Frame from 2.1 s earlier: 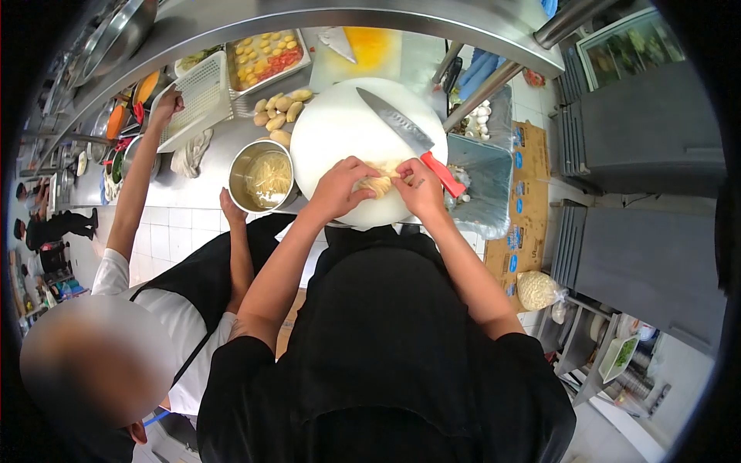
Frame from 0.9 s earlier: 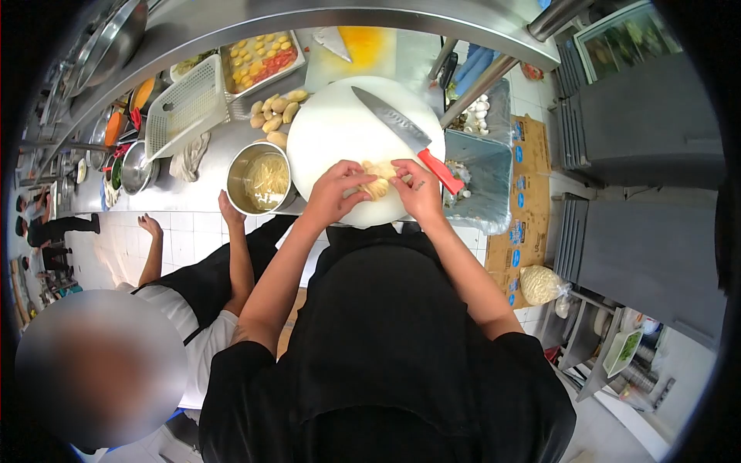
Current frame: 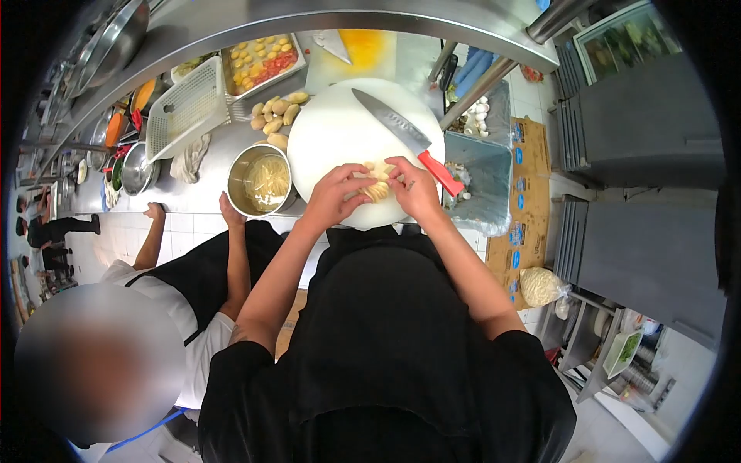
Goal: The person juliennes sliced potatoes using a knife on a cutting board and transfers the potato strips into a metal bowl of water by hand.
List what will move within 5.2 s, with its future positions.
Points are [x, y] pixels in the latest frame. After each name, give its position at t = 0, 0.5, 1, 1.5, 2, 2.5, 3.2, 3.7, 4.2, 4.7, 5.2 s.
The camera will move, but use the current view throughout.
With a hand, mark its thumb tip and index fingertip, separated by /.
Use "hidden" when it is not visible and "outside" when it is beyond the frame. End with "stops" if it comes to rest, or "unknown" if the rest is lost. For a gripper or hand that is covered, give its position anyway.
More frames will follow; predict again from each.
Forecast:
left hand: [368, 202]/[376, 181] [368, 199]/[374, 181] [368, 197]/[373, 180] [371, 198]/[371, 177] [363, 200]/[364, 182] [358, 197]/[361, 186] [357, 199]/[356, 190] [361, 196]/[360, 186] [362, 195]/[361, 185] [362, 196]/[360, 186] [294, 150]/[288, 136]
right hand: [390, 181]/[387, 162] [380, 172]/[383, 164] [390, 162]/[394, 162] [396, 164]/[394, 158] [380, 185]/[376, 175] [379, 186]/[379, 171] [372, 186]/[369, 172] [370, 157]/[378, 151] [369, 158]/[379, 154] [366, 145]/[370, 140] [375, 184]/[377, 182]

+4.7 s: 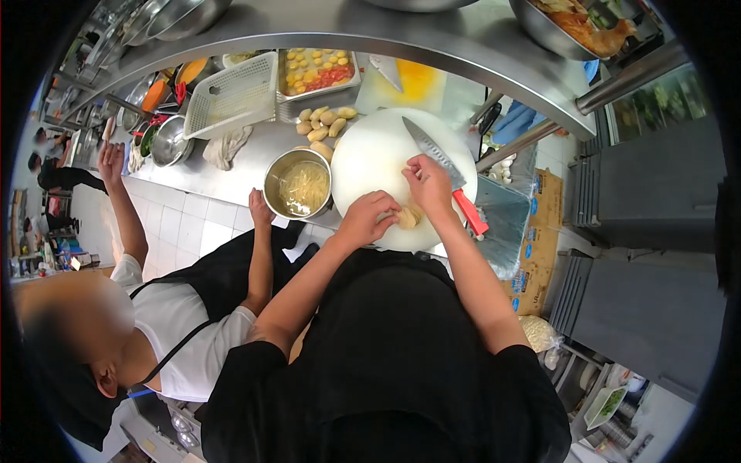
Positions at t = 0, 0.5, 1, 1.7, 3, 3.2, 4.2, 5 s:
left hand: [396, 220]/[396, 211] [349, 164]/[347, 149] [353, 168]/[356, 161] [388, 221]/[390, 212] [422, 232]/[419, 187] [416, 233]/[408, 189] [419, 224]/[410, 194] [419, 219]/[411, 195]
right hand: [407, 173]/[412, 169] [413, 211]/[414, 209] [428, 210]/[428, 207] [405, 221]/[409, 217] [445, 215]/[447, 201] [426, 208]/[423, 199] [428, 204]/[425, 197] [420, 199]/[415, 197]

